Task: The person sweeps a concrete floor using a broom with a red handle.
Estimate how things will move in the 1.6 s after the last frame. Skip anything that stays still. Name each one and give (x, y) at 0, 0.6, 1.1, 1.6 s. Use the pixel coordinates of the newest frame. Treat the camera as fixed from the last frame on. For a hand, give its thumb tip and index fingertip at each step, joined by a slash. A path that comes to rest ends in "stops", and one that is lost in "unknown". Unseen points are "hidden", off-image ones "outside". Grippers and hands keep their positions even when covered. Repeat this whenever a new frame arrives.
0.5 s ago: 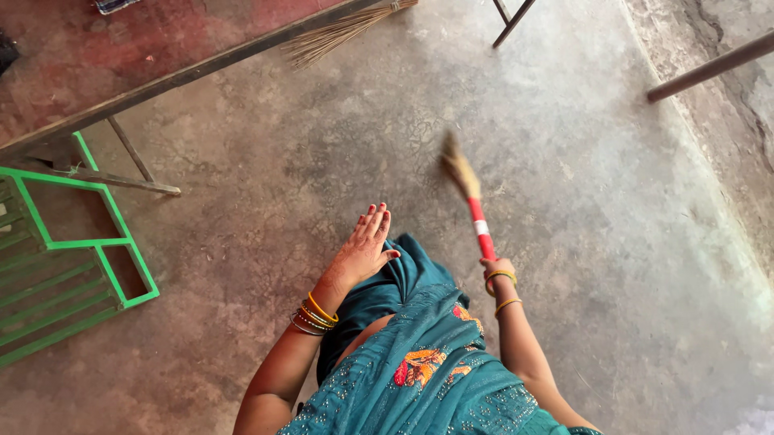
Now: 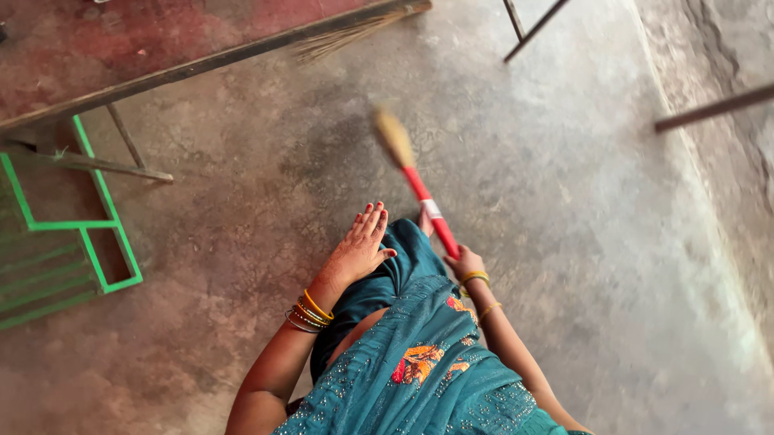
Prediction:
grass broom with red handle: (415, 182) (398, 168) (422, 115) (335, 145)
left hand: (397, 252)/(384, 208) (441, 188)/(410, 155) (459, 170)/(423, 145) (423, 167)/(385, 151)
right hand: (442, 255)/(454, 246) (458, 188)/(459, 178) (484, 161)/(488, 149) (417, 159)/(414, 150)

